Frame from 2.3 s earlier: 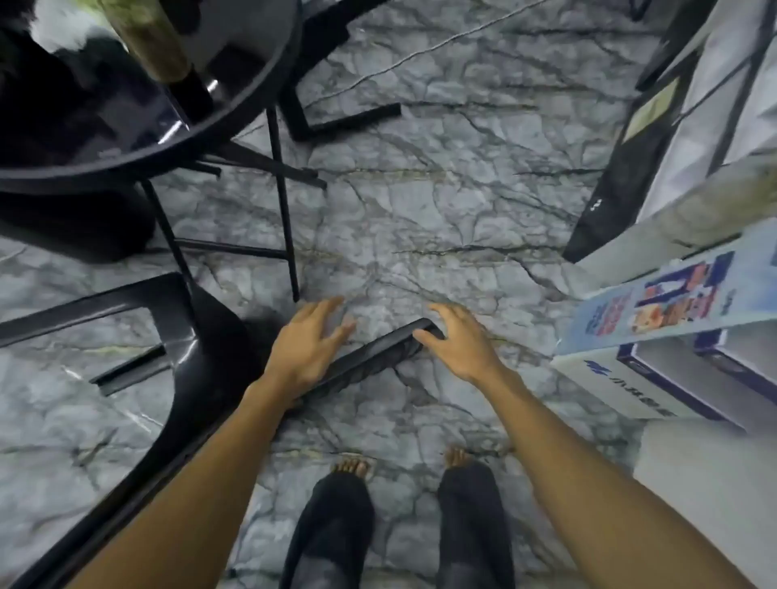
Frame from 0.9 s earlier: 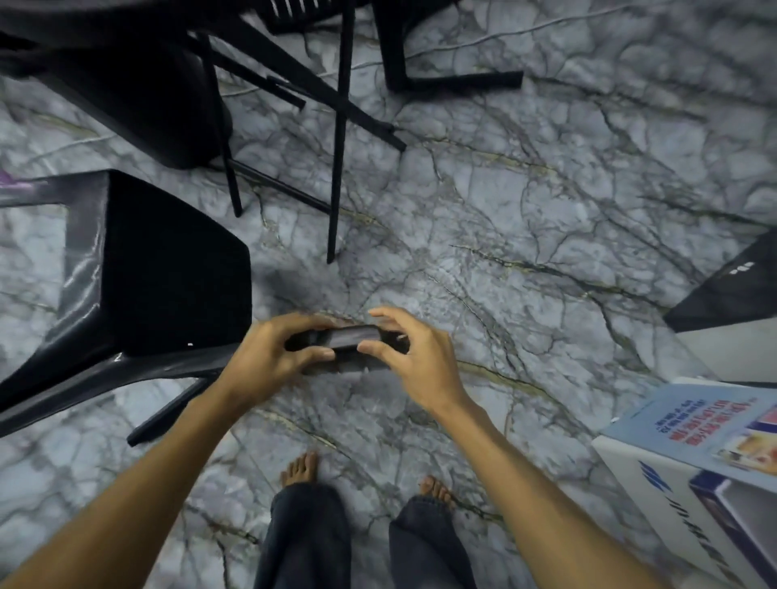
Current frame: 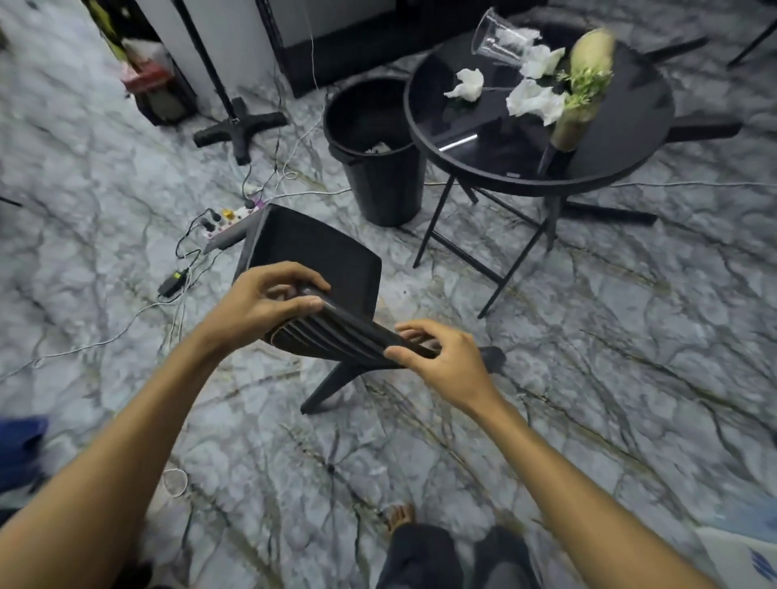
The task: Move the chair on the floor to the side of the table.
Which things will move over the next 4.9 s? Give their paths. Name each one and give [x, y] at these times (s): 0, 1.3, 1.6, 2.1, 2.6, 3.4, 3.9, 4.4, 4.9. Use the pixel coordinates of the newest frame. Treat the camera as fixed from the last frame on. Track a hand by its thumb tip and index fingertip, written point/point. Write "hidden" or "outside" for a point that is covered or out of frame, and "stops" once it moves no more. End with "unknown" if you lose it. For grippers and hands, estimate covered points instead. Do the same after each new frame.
black plastic chair: [318, 285] [45, 264] [47, 263] [109, 234] [220, 191] [217, 195] [190, 195] [179, 202] [175, 201]
left hand: [328, 300]/[330, 287] outside outside [54, 251]/[78, 233] [183, 197]/[208, 187] [184, 198]/[210, 195] [170, 201]/[202, 198] [167, 206]/[198, 202] [173, 187]/[200, 193]
right hand: [385, 349]/[391, 332] [119, 324]/[171, 309] [102, 306]/[147, 282] [186, 300]/[237, 278] [285, 278]/[335, 259] [241, 272]/[278, 273] [228, 267]/[265, 270] [218, 271]/[262, 277] [227, 272]/[274, 274]

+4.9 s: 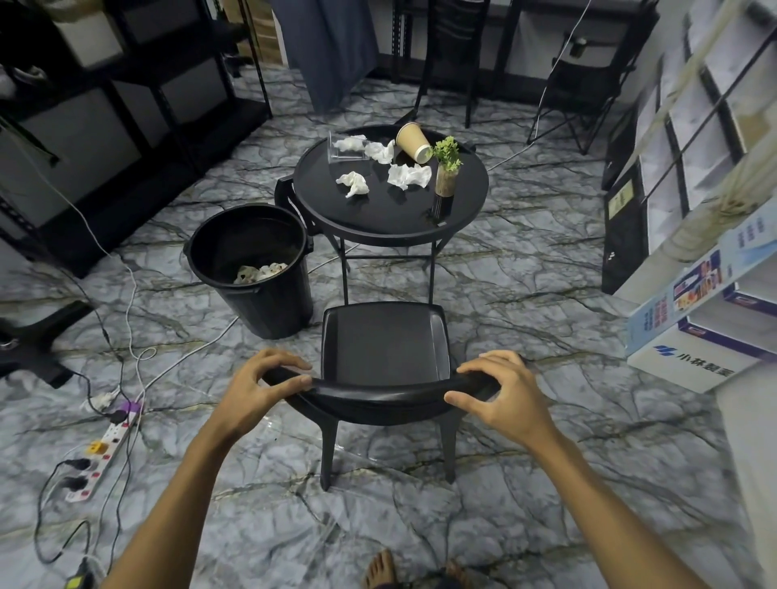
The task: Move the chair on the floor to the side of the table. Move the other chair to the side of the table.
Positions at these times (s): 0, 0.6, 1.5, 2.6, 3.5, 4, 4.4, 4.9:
black plastic chair: [385, 367] [441, 425] [299, 200] stops
left hand: [309, 377]/[311, 370] [421, 383]/[404, 359] [629, 389]/[598, 370] [581, 193]/[563, 199] [532, 96]/[523, 105] [496, 70]/[487, 78] [459, 49]/[450, 60] [412, 41]/[405, 52]
right hand: [448, 394]/[458, 373] [525, 381]/[523, 366] [742, 418]/[737, 412] [651, 190]/[652, 197] [579, 89]/[582, 96] [526, 59]/[524, 64] [477, 43]/[473, 48] [411, 31]/[406, 36]

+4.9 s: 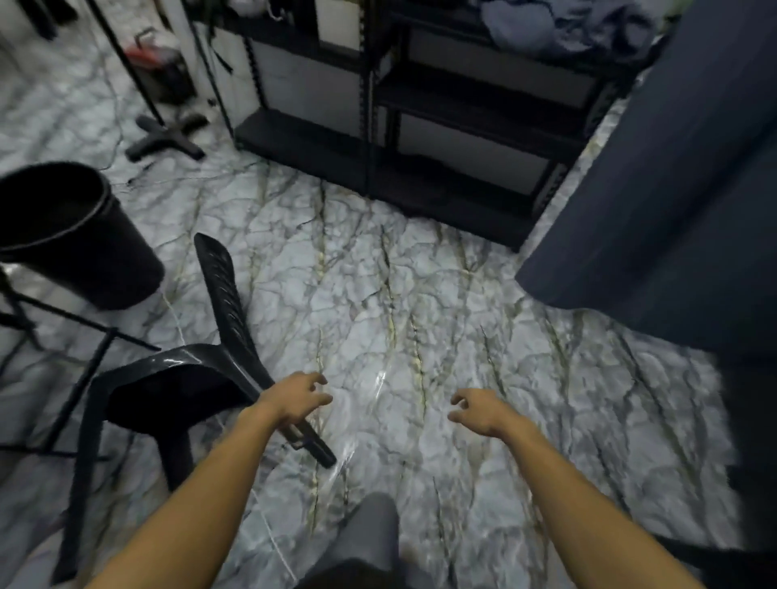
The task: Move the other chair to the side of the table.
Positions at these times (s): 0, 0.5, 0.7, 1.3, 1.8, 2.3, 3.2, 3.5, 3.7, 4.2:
black plastic chair: [188, 383] [188, 383] [188, 383] [188, 383] [188, 383] [188, 383] [193, 375] [179, 375] [172, 377] [186, 414]
left hand: [331, 397]/[324, 385] [311, 283]/[299, 286] [294, 253]/[280, 260] [240, 211]/[232, 223] [186, 207]/[180, 216] [191, 236]/[184, 246] [200, 233]/[192, 235] [185, 218]/[173, 218] [181, 197]/[165, 200] [198, 225]/[185, 237]
right hand: [448, 414]/[453, 404] [394, 258]/[395, 254] [361, 225]/[359, 224] [278, 180]/[275, 184] [206, 190]/[203, 195] [198, 229]/[192, 235] [206, 232]/[197, 237] [191, 214]/[190, 219] [184, 202]/[184, 210] [212, 217]/[201, 223]

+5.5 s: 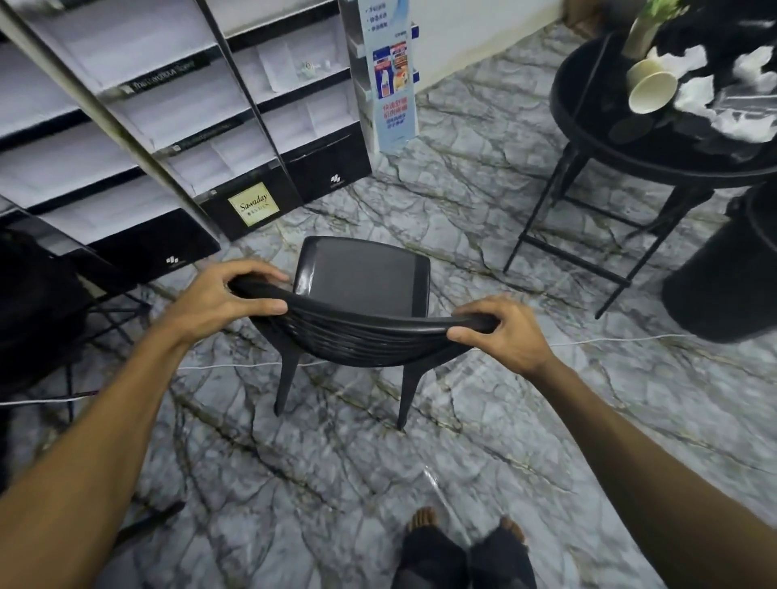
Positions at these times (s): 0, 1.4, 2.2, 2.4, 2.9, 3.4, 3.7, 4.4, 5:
black plastic chair: [362, 304] [596, 278] [575, 290] [575, 290] [573, 290] [572, 294] [570, 298] [569, 317] [549, 304]
left hand: [293, 306]/[290, 281] [614, 227]/[595, 213] [572, 245]/[555, 237] [572, 247]/[558, 236] [567, 250]/[554, 240] [581, 268]/[565, 249] [588, 264]/[577, 243] [613, 313]/[605, 277] [703, 472]/[669, 421]
right hand: [448, 330]/[451, 317] outside [738, 304]/[755, 298] [739, 300]/[756, 298] [736, 306]/[752, 305] [734, 318]/[753, 313] [733, 318]/[745, 306] [775, 412]/outside outside

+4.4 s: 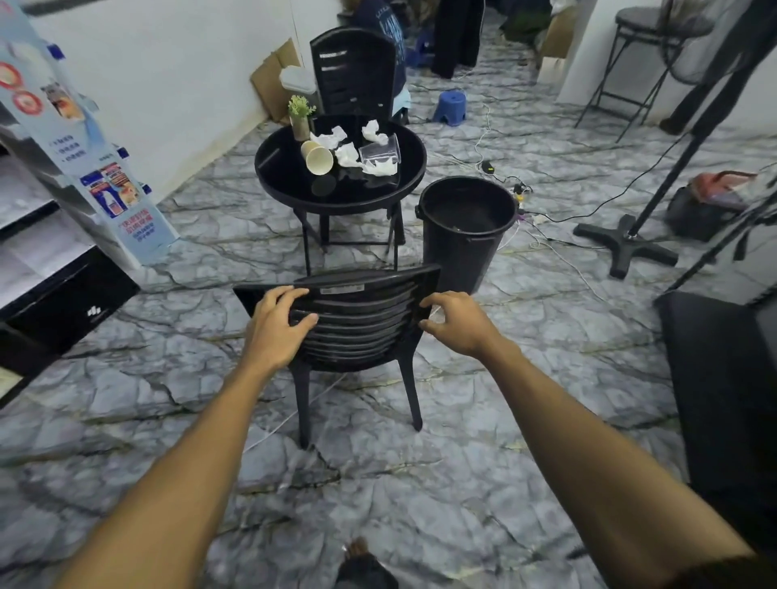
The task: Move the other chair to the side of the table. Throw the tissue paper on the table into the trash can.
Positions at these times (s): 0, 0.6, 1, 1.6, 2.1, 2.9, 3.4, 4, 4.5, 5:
black plastic chair: [354, 328] [338, 326] stops
small crumpled white tissue: [373, 131] [373, 131] [373, 131] [373, 131] [373, 131] [373, 131] [366, 132] [369, 129] [423, 101] [492, 126]
crumpled white tissue: [347, 154] [347, 154] [347, 154] [347, 154] [347, 154] [347, 154] [352, 151] [351, 143] [396, 102] [465, 124]
left hand: [314, 311]/[304, 290] [415, 379]/[393, 360] [496, 316]/[479, 302] [470, 216]/[453, 211] [433, 162]/[416, 160] [359, 133]/[350, 128] [352, 153]/[346, 147] [344, 142]/[344, 137] [391, 100]/[391, 94] [459, 124]/[462, 120]
right hand: [420, 322]/[423, 306] [507, 358]/[501, 344] [539, 299]/[531, 290] [511, 206]/[504, 205] [466, 149]/[458, 149] [384, 125]/[376, 122] [372, 140]/[361, 131] [371, 131]/[366, 128] [424, 102]/[421, 98] [492, 125]/[490, 125]

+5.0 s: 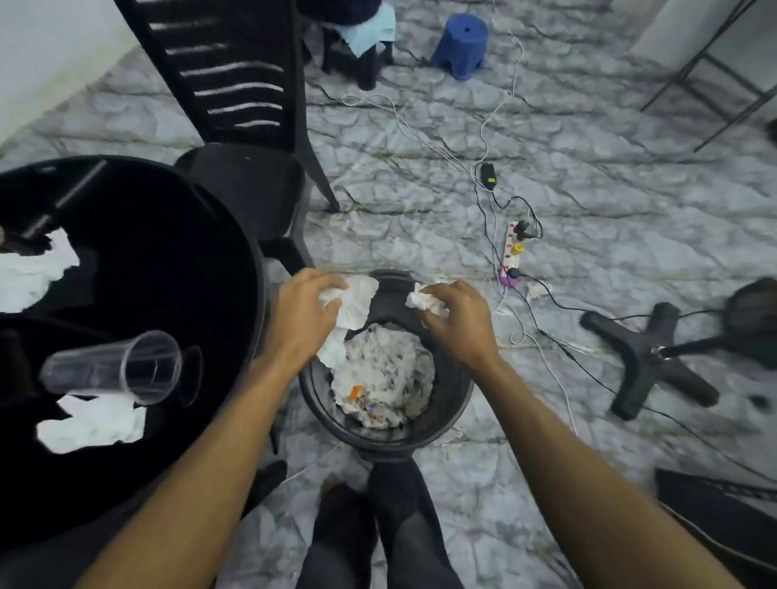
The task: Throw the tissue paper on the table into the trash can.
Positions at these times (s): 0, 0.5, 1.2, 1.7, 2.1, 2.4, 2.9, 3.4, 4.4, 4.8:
small crumpled white tissue: [425, 300] [419, 340] hidden hidden hidden hidden hidden hidden hidden hidden
crumpled white tissue: [348, 306] [368, 355] hidden hidden hidden hidden hidden hidden hidden hidden
crumpled white tissue: [93, 424] [93, 424] [93, 424] [93, 424] [93, 424] [93, 424] [43, 422] [16, 419] [302, 283] [375, 321]
large crumpled white tissue: [30, 273] [30, 273] [30, 273] [30, 273] [30, 273] [30, 273] [30, 273] [5, 291] [377, 240] [426, 304]
left hand: [335, 302]/[346, 287] [363, 349]/[369, 333] [352, 318]/[354, 300] [169, 343]/[157, 318] [32, 449]/[3, 428] [76, 442]/[36, 428] [25, 438]/[5, 427] outside [297, 286]/[287, 269] [377, 333]/[369, 313]
right hand: [419, 312]/[420, 295] [415, 354]/[417, 330] [393, 309]/[391, 292] [270, 278]/[259, 256] [111, 318]/[96, 297] [54, 317]/[38, 296] [31, 306]/[5, 273] [39, 295]/[20, 291] [409, 269]/[397, 254] [442, 336]/[440, 321]

